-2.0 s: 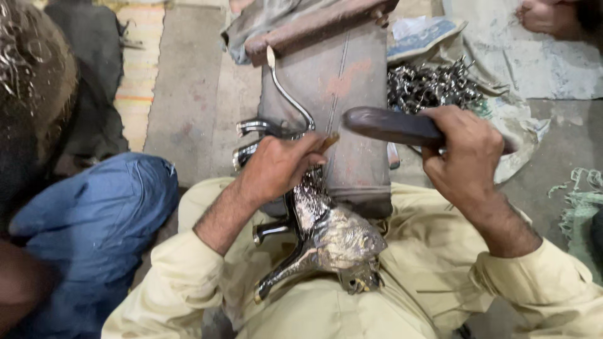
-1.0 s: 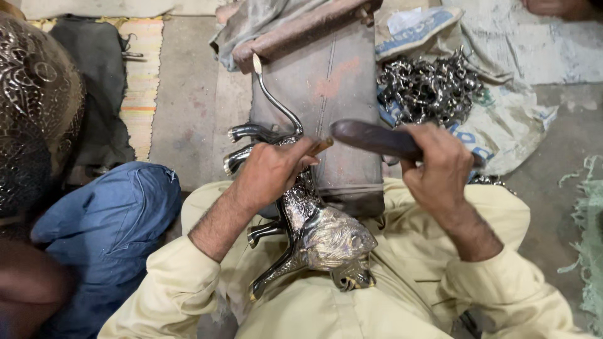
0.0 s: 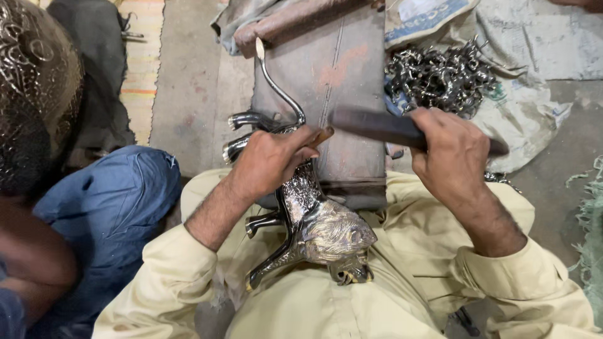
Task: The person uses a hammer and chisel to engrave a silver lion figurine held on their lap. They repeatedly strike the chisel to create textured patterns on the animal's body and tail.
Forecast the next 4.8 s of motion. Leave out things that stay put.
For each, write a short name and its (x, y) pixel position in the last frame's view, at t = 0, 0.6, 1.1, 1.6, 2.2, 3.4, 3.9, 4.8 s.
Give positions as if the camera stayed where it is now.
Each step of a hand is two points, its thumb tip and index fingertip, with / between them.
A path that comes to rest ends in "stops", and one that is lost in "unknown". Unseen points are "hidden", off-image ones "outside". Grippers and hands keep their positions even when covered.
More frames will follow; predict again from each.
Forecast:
small chisel with brown handle: (318, 139) (326, 137) (324, 138) (323, 138) (317, 135) (328, 138) (327, 140) (335, 137)
dark wooden mallet stick: (415, 133) (410, 140) (408, 132) (410, 126) (404, 147) (400, 147) (404, 143) (398, 146)
left hand: (313, 155)/(314, 134) (324, 153)/(324, 131) (320, 151)/(319, 133) (315, 152)/(321, 131) (319, 150)/(318, 127) (324, 152)/(328, 131) (322, 154)/(327, 131) (328, 151)/(331, 130)
right hand: (414, 143)/(414, 121) (395, 151)/(406, 138) (401, 145)/(404, 122) (399, 143)/(408, 125) (406, 160)/(402, 137) (398, 155)/(407, 137) (403, 156)/(410, 134) (396, 157)/(405, 136)

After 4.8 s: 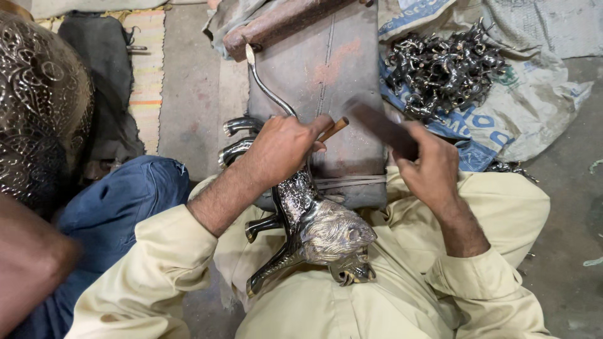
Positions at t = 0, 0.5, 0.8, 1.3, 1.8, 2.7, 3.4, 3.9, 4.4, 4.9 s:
silver lion figurine: (296, 196) (293, 200) (292, 198) (291, 197) (292, 196) (294, 196) (296, 198) (297, 193) (301, 192) (307, 172)
small chisel with brown handle: (328, 133) (324, 136) (325, 134) (324, 134) (322, 135) (322, 131) (320, 129) (207, 117) (219, 130) (214, 67)
dark wooden mallet stick: (396, 137) (403, 132) (398, 137) (399, 143) (397, 143) (398, 127) (414, 113) (442, 207) (409, 249) (409, 249)
left hand: (322, 147)/(323, 125) (321, 150)/(321, 127) (321, 150)/(321, 126) (320, 150)/(321, 126) (318, 148)/(319, 124) (323, 143)/(319, 122) (318, 146)/(312, 126) (223, 128)/(214, 117) (223, 135)/(230, 140) (224, 78)/(230, 81)
right hand: (394, 149)/(402, 127) (393, 151)/(404, 126) (392, 150)/(402, 127) (398, 158)/(400, 135) (394, 157)/(400, 129) (395, 146)/(400, 124) (391, 140)/(397, 116) (422, 205)/(435, 195) (361, 284)/(384, 218) (348, 274)/(380, 204)

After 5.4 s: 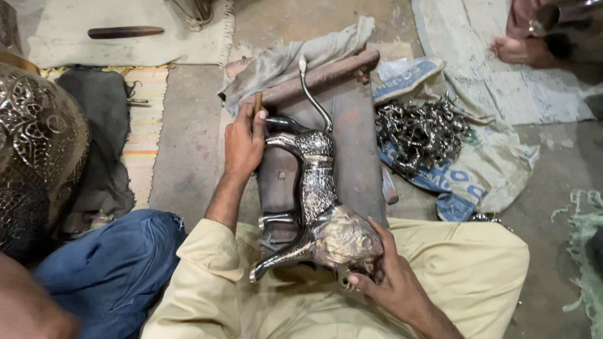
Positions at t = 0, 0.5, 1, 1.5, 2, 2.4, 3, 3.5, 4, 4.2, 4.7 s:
silver lion figurine: (318, 186) (326, 183) (326, 183) (326, 183) (320, 194) (318, 197) (315, 200) (314, 203) (311, 201) stops
small chisel with brown handle: (258, 105) (251, 197) (251, 191) (293, 160) (333, 155) (329, 155) (329, 155) (331, 157) (325, 155) (322, 155) (326, 152)
dark wooden mallet stick: (412, 281) (412, 281) (418, 260) (422, 228) (411, 196) (433, 148) (426, 150) (419, 145) (419, 132) (412, 141) (410, 149)
left hand: (260, 106)/(258, 107) (251, 203)/(253, 191) (261, 197)/(252, 183) (303, 172)/(297, 151) (336, 168)/(337, 146) (332, 168)/(330, 149) (330, 168)/(330, 144) (333, 167)/(332, 146) (325, 168)/(324, 145) stops
right hand: (350, 273)/(374, 217) (408, 229)/(401, 217) (398, 248)/(400, 234) (406, 234)/(402, 227) (390, 211)/(392, 196) (404, 165)/(407, 137) (405, 167)/(404, 139) (403, 167)/(403, 143) (401, 160)/(406, 140) (400, 163)/(401, 136) (398, 166)/(397, 141)

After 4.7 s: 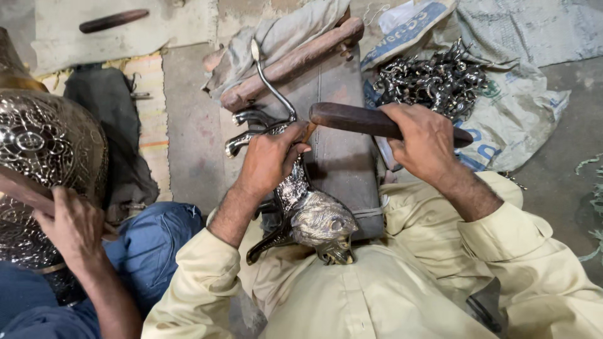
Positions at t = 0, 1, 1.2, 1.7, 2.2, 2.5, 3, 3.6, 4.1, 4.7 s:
silver lion figurine: (294, 186) (293, 190) (291, 191) (291, 195) (292, 191) (290, 194) (287, 197) (281, 201) (276, 205) (274, 207)
small chisel with brown handle: (305, 135) (305, 138) (305, 137) (307, 140) (305, 137) (304, 139) (302, 144) (298, 144) (297, 148) (288, 151)
dark wooden mallet stick: (388, 124) (390, 120) (382, 118) (388, 124) (388, 114) (384, 108) (387, 123) (385, 104) (389, 103) (375, 114)
left hand: (307, 150)/(303, 129) (309, 150)/(306, 130) (306, 151)/(305, 131) (306, 154)/(304, 135) (308, 153)/(304, 132) (307, 154)/(304, 131) (304, 155)/(299, 136) (299, 158)/(297, 135) (296, 161)/(297, 138) (291, 164)/(286, 140)
right hand: (389, 137)/(384, 110) (391, 133)/(392, 108) (387, 132)/(380, 107) (388, 132)/(387, 111) (388, 124)/(392, 106) (387, 126)/(383, 104) (395, 127)/(390, 106) (383, 121)/(380, 102) (378, 125)/(381, 106) (383, 125)/(369, 105)

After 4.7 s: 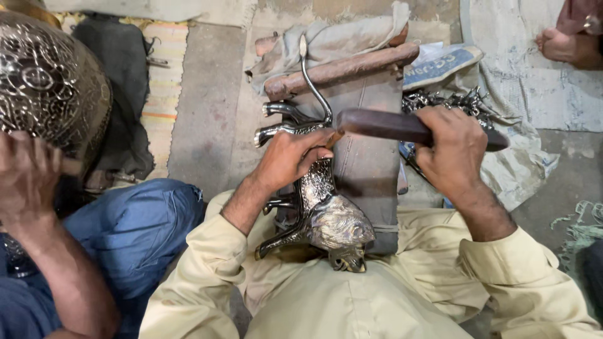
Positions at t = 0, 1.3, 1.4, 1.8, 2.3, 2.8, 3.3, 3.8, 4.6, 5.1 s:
small chisel with brown handle: (330, 141) (322, 141) (322, 139) (324, 143) (325, 142) (313, 133) stops
dark wooden mallet stick: (419, 129) (409, 116) (412, 118) (412, 115) (420, 129) (396, 82) (397, 95) (400, 94) (391, 90) (403, 99)
left hand: (329, 154)/(331, 131) (319, 152)/(322, 127) (319, 152)/(322, 127) (318, 155)/(324, 131) (317, 156)/(325, 133) (315, 149)/(313, 121) (314, 148)/(312, 122) (315, 148)/(315, 120) (315, 151)/(318, 123) (315, 154)/(318, 125)
right hand: (422, 141)/(418, 119) (412, 124)/(405, 104) (412, 122)/(408, 100) (406, 127)/(411, 107) (417, 138)/(411, 116) (380, 103)/(393, 91) (393, 107)/(384, 83) (394, 100)/(387, 80) (391, 103)/(397, 88) (396, 104)/(395, 85)

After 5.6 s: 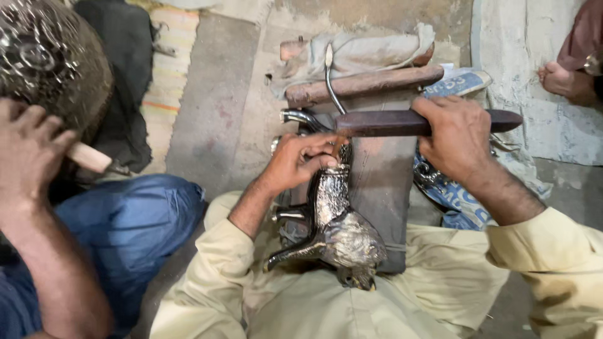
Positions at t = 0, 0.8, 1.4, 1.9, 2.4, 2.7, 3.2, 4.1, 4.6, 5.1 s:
silver lion figurine: (332, 196) (330, 200) (331, 200) (332, 188) (332, 188) (342, 175) (342, 177) (337, 178) stops
small chisel with brown handle: (336, 149) (332, 155) (333, 154) (264, 156) (290, 140) (321, 139) (334, 143) (329, 146) stops
dark wooden mallet stick: (426, 123) (424, 109) (432, 101) (439, 178) (426, 223) (425, 226) (426, 176) (441, 134) (430, 125) (427, 122)
left hand: (332, 164)/(339, 136) (327, 165)/(335, 139) (328, 167)/(335, 139) (277, 164)/(264, 145) (301, 152)/(289, 132) (331, 145)/(322, 128) (338, 148)/(335, 132) (335, 150)/(330, 132) (332, 148)/(329, 131) (330, 150)/(329, 132)
right hand: (420, 130)/(416, 111) (418, 131)/(419, 110) (420, 122)/(427, 108) (419, 190)/(424, 184) (413, 216)/(417, 223) (412, 216)/(413, 221) (416, 188)/(423, 171) (426, 143)/(423, 113) (424, 136)/(424, 109) (423, 135)/(419, 107)

